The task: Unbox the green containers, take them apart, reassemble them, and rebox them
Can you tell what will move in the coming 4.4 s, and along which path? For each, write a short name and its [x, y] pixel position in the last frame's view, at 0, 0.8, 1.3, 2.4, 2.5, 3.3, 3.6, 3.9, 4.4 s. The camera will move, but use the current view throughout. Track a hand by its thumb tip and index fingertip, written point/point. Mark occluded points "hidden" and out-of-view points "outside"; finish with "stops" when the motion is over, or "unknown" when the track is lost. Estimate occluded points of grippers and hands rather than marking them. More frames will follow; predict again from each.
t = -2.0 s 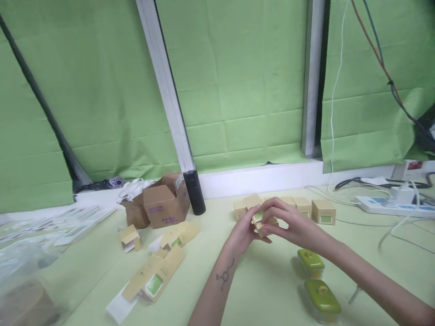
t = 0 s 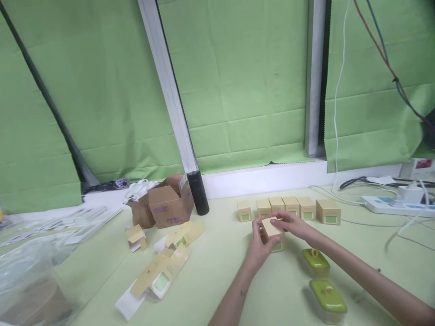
tan carton with green label: [273, 234] [227, 215] [233, 214] stops
tan carton with green label: [182, 236] [182, 236] [188, 236] [262, 251] [271, 256] [265, 257] [262, 257] [253, 255] [250, 252]
clear container with green lid: [316, 263] [316, 263] [315, 263] [272, 213] [271, 213] hidden hidden hidden hidden
left hand: [278, 238]/[265, 220] [231, 213]/[227, 208] [194, 228]/[191, 220] [265, 257]/[254, 237] [276, 269]/[255, 237] [264, 254]/[259, 238] [260, 253]/[252, 240] [245, 244]/[247, 244] [246, 245]/[249, 246]
right hand: [271, 219]/[268, 221] [315, 247]/[306, 230] [320, 267]/[305, 248] [268, 217]/[266, 206] [269, 215]/[267, 202] [265, 226]/[260, 238] [264, 232]/[255, 224] [266, 289]/[248, 276] [261, 282]/[260, 281]

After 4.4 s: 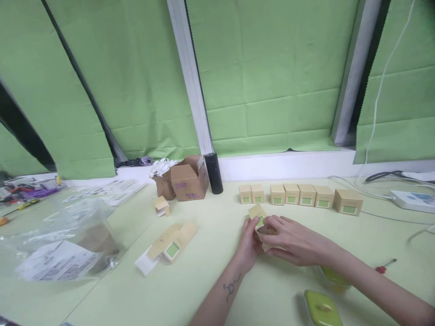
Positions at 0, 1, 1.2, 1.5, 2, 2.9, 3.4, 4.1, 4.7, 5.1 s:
tan carton with green label: [260, 225] [264, 226] [262, 219] [270, 229] [274, 234] [236, 195] stops
tan carton with green label: [171, 244] [171, 244] [171, 244] [171, 244] [171, 244] [171, 244] [186, 233] [271, 227] [277, 233] [274, 235]
clear container with green lid: [335, 279] [335, 279] [335, 279] [335, 279] [335, 279] [335, 279] [335, 279] [279, 195] [262, 224] hidden
left hand: [258, 218]/[260, 221] [260, 220]/[260, 217] [268, 227]/[257, 213] [274, 239]/[262, 221] [277, 242]/[266, 220] [232, 209]/[222, 190] [193, 231]/[181, 215] [271, 226]/[256, 210] [277, 234]/[262, 222] [274, 231]/[260, 217]
right hand: [270, 248]/[268, 248] [269, 228]/[264, 225] [270, 231]/[266, 209] [271, 216]/[266, 215] [270, 216]/[268, 215] [334, 278]/[302, 245] [325, 257]/[303, 237] [277, 193]/[276, 187] [273, 203]/[267, 208] [270, 211]/[264, 212]

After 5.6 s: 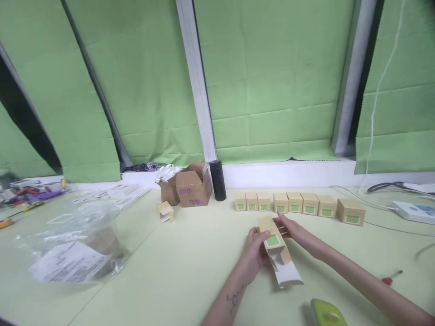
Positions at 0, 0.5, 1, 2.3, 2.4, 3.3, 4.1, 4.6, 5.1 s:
tan carton with green label: [272, 238] [261, 235] [260, 235] [273, 239] [273, 239] [272, 242] [226, 216] [230, 204] [230, 204]
tan carton with green label: [166, 212] [166, 212] [166, 212] [166, 212] [166, 212] [166, 212] [166, 212] [166, 212] [200, 217]
left hand: [269, 232]/[264, 231] [258, 227]/[256, 231] [257, 228]/[259, 228] [276, 249]/[262, 230] [277, 250]/[262, 229] [275, 251]/[263, 224] [228, 218]/[226, 208] [202, 203]/[195, 196] unknown
right hand: [276, 217]/[265, 221] [271, 269]/[260, 254] [270, 255]/[267, 254] [277, 220]/[280, 226] [279, 221]/[284, 228] [270, 225]/[269, 228] [280, 221]/[274, 221] [278, 223]/[273, 224] [278, 229]/[273, 229]

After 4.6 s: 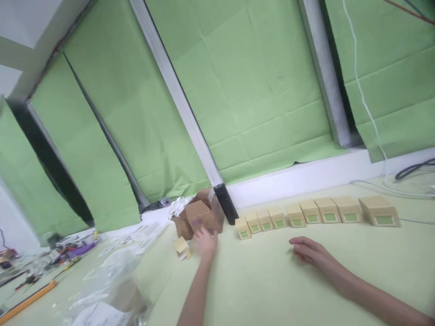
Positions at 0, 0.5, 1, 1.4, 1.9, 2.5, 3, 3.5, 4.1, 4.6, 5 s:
tan carton with green label: [182, 248] [213, 250] [263, 254] [281, 282] [296, 316] [276, 277] [307, 301] [303, 296] [283, 285] [275, 283] [278, 284]
clear container with green lid: outside outside outside outside [338, 306] [312, 293] [295, 251] hidden hidden hidden hidden
right hand: [296, 246]/[292, 247] [297, 253]/[293, 253] outside/[321, 313] outside/[344, 313] [318, 280]/[321, 303] [298, 267]/[296, 281] [300, 247]/[294, 256] [299, 258]/[298, 267] [303, 285]/[285, 258] [304, 313]/[285, 306] [303, 300]/[293, 299]

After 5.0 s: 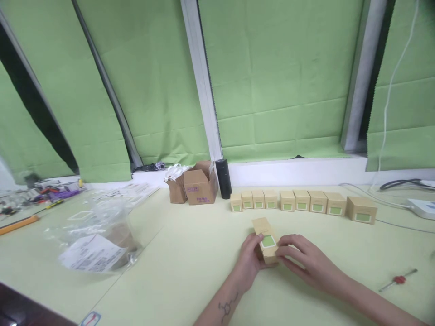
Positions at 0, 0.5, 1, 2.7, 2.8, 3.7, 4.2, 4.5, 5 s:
tan carton with green label: [258, 199] [258, 199] [258, 199] [258, 199] [258, 199] [258, 199] [244, 198] [251, 209] [251, 210]
tan carton with green label: [247, 199] [247, 199] [247, 199] [247, 199] [247, 199] [247, 199] [234, 201] [241, 208] [238, 209]
tan carton with green label: [236, 202] [236, 202] [236, 202] [236, 202] [236, 202] [236, 202] [226, 203] [230, 211] [226, 208]
tan carton with green label: [267, 243] [269, 243] [272, 239] [287, 258] [287, 258] [223, 204] [217, 199] [216, 209] [214, 208]
tan carton with green label: [271, 199] [271, 199] [271, 199] [271, 199] [271, 199] [271, 199] [254, 200] [264, 210] [266, 212]
left hand: [263, 235]/[268, 235] [266, 238]/[268, 234] [271, 241]/[267, 229] [289, 273]/[278, 242] unknown
right hand: [284, 257]/[276, 255] [286, 258]/[281, 258] [286, 255]/[279, 234] [283, 236]/[279, 234] [284, 237]/[278, 234] [279, 216]/[276, 205] [250, 198]/[250, 192] [246, 209]/[247, 201] [302, 190]/[298, 177]

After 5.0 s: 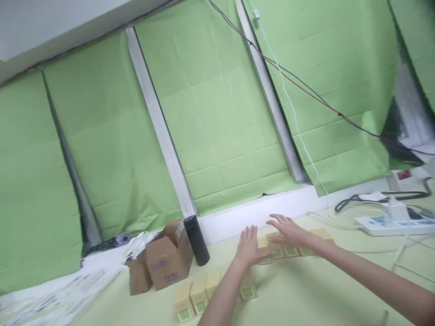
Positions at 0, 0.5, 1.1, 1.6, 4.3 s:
tan carton with green label: [264, 250] [262, 244] [264, 271] [260, 279] [270, 294]
tan carton with green label: [276, 246] [273, 240] [282, 265] [276, 274] [287, 291]
tan carton with green label: [290, 246] [287, 240] [300, 261] [293, 270] [305, 291]
tan carton with green label: [306, 248] [303, 240] [318, 265] [312, 272] [324, 292]
tan carton with green label: [324, 238] [322, 242] [340, 266] [334, 275] [347, 293]
left hand: [272, 255]/[254, 229] [293, 247]/[276, 233] [301, 268]/[283, 248] [282, 287]/[270, 257] outside
right hand: [271, 241]/[265, 225] [297, 239]/[291, 229] [304, 256]/[299, 246] [295, 256]/[288, 242] outside

